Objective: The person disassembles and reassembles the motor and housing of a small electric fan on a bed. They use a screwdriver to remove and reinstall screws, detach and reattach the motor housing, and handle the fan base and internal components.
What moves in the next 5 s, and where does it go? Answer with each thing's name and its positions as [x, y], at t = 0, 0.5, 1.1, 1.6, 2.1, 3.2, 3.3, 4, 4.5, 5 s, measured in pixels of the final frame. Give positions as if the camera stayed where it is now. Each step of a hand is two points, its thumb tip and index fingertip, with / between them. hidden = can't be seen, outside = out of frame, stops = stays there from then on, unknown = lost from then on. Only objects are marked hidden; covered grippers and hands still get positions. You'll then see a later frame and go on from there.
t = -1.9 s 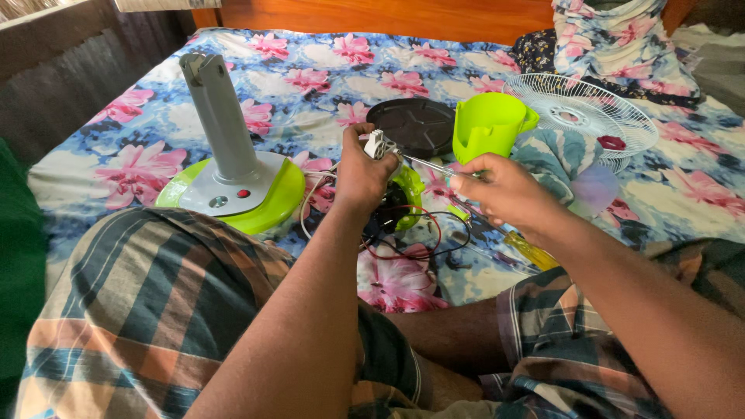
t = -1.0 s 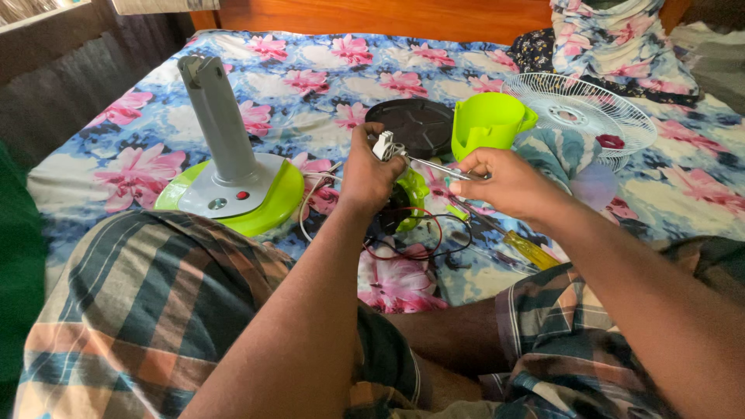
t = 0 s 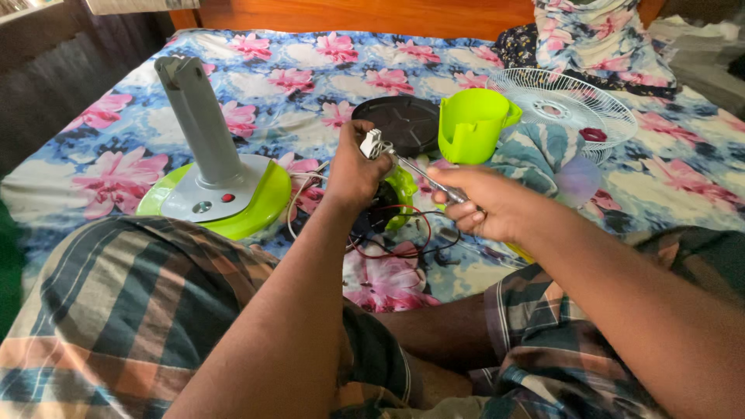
black fan motor with green mount and wires: [383, 201] [381, 200] [382, 204] [381, 201] [380, 201] [337, 199] stops
slim silver screwdriver: [433, 182] [429, 167] [433, 183] [416, 173] [425, 184] [469, 268] stops
blue and white cloth: [536, 156] [536, 156] [536, 156] [536, 156] [536, 156] [469, 133] [431, 151] [441, 141] [459, 131] [535, 161]
left hand: [388, 156]/[368, 125] [386, 157]/[366, 126] [389, 163]/[373, 129] [389, 163]/[372, 128] [387, 161]/[370, 126] [443, 143]/[441, 147] [422, 147]/[445, 153] [450, 167]/[457, 175] [450, 156]/[450, 163] [448, 157]/[441, 162]
right hand: [438, 174]/[438, 182] [431, 175]/[430, 173] [431, 171]/[420, 184] [428, 179]/[426, 194] [424, 174]/[423, 191] [488, 122]/[474, 111] [446, 151]/[437, 147] [455, 153]/[440, 144] [453, 144]/[445, 144] [541, 153]/[550, 143]

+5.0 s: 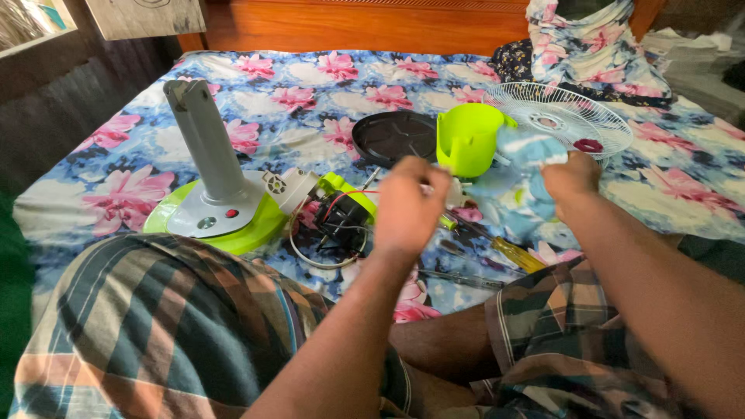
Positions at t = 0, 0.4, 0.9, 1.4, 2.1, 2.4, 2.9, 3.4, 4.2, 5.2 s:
black fan motor with green mount and wires: [338, 213] [342, 212] [363, 215] [354, 198] [358, 138] [374, 136] [433, 152] [443, 152] [425, 174] [385, 195]
blue and white cloth: [526, 175] [548, 203] stops
left hand: [444, 172]/[437, 177] [288, 175]/[251, 194] [353, 174]/[330, 170] [315, 170]/[307, 173] [297, 175]/[316, 168] [314, 176]/[338, 166] [364, 164]/[386, 168] [383, 156]/[389, 162] [372, 144]/[351, 154] [381, 166]/[354, 176]
right hand: [536, 165]/[544, 156] [525, 161]/[534, 141] [429, 207]/[427, 201] [395, 250]/[388, 218] [398, 302]/[400, 291] [435, 155]/[427, 155] [478, 141]/[430, 153] [489, 136]/[434, 160] [444, 147]/[430, 163] [455, 202]/[459, 181]

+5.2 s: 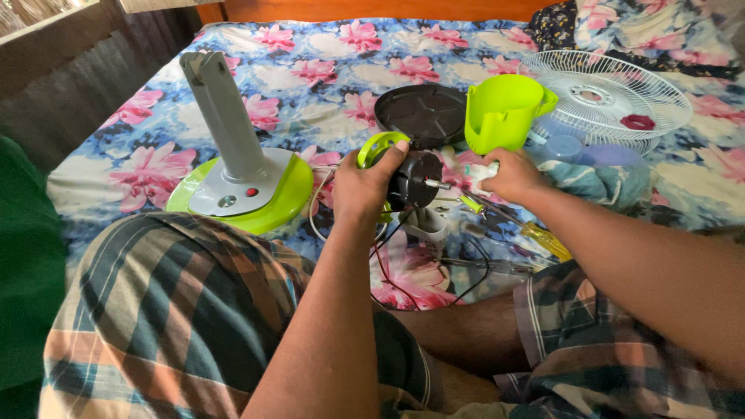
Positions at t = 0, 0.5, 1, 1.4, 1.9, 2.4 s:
black fan motor with green mount and wires: [407, 178] [383, 169] [388, 167] [393, 167] [395, 170] [396, 172]
white plastic gearbox with teal tab: [480, 176] [463, 125] [439, 154] [434, 164] stops
left hand: [404, 147]/[375, 157] [364, 145]/[344, 167] [370, 140]/[349, 160] [383, 137]/[356, 153] [390, 140]/[362, 153] [388, 141]/[357, 156]
right hand: [482, 185]/[487, 163] [478, 135]/[476, 115] [445, 174]/[442, 147] [437, 184]/[438, 153] stops

